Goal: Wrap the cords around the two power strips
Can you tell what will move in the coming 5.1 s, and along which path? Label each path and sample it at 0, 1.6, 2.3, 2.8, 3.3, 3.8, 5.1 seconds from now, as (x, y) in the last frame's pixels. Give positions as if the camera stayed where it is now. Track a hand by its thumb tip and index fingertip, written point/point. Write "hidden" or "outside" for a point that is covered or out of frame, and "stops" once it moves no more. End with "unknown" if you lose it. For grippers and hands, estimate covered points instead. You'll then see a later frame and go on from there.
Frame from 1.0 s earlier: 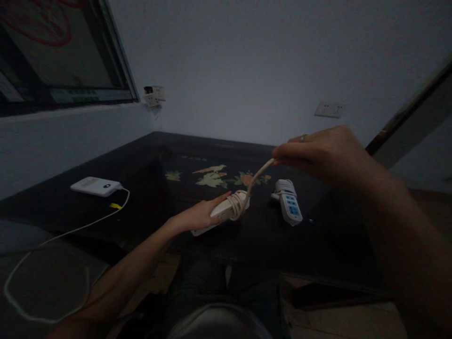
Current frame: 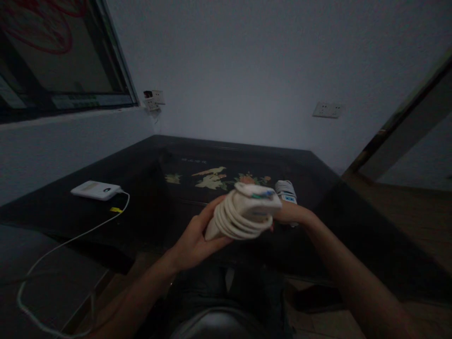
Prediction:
cream power strip with cord: (242, 214) (237, 215) (252, 228) (242, 230) (236, 234) (245, 236) (241, 238)
right hand: (252, 213)/(259, 222) (225, 214)/(220, 198) (236, 199)/(238, 202) (228, 203)/(232, 208) (228, 219)/(237, 224) (250, 250)/(250, 222) (244, 251)/(248, 227)

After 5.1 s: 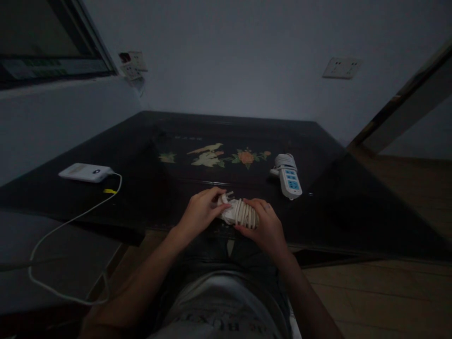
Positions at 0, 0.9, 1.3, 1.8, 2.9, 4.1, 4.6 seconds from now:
cream power strip with cord: (237, 213) (239, 216) (240, 215) (241, 212) (244, 215) (250, 221) (249, 222)
left hand: (229, 205)/(227, 193) (234, 211)/(237, 202) (238, 212)/(242, 198) (242, 210)/(244, 194) (236, 217)/(242, 202) (240, 218)/(248, 205) (241, 219)/(249, 205)
right hand: (240, 225)/(244, 202) (239, 226)/(244, 204) (238, 226)/(245, 201) (238, 227)/(245, 198) (262, 193)/(264, 183) (272, 195)/(272, 184) (273, 195)/(270, 186)

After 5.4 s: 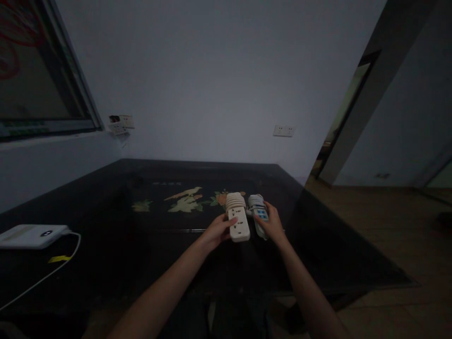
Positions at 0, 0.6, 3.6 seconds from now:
left hand: (239, 218)/(236, 215) (236, 217)/(235, 212) (248, 218)/(232, 203)
right hand: (256, 214)/(263, 201) (259, 223)/(260, 205) (257, 217)/(259, 205)

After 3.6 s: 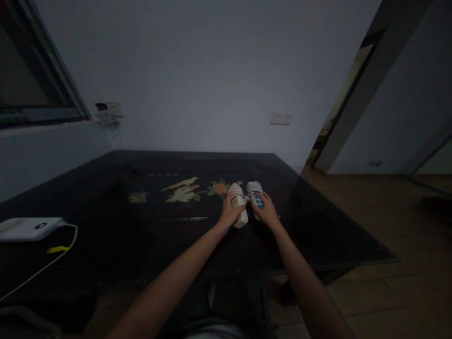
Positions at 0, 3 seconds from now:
left hand: (244, 206)/(229, 192) (214, 190)/(226, 194)
right hand: (253, 205)/(255, 193) (206, 194)/(199, 198)

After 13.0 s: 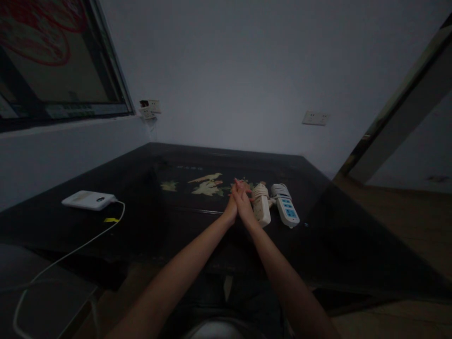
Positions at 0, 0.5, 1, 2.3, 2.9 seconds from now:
cream power strip with cord: (261, 204) (261, 206) (260, 205) (251, 186) (236, 188)
left hand: (242, 187)/(245, 183) (246, 195)/(246, 189) (249, 204)/(252, 200) (243, 194)/(251, 199) (229, 191)/(239, 195)

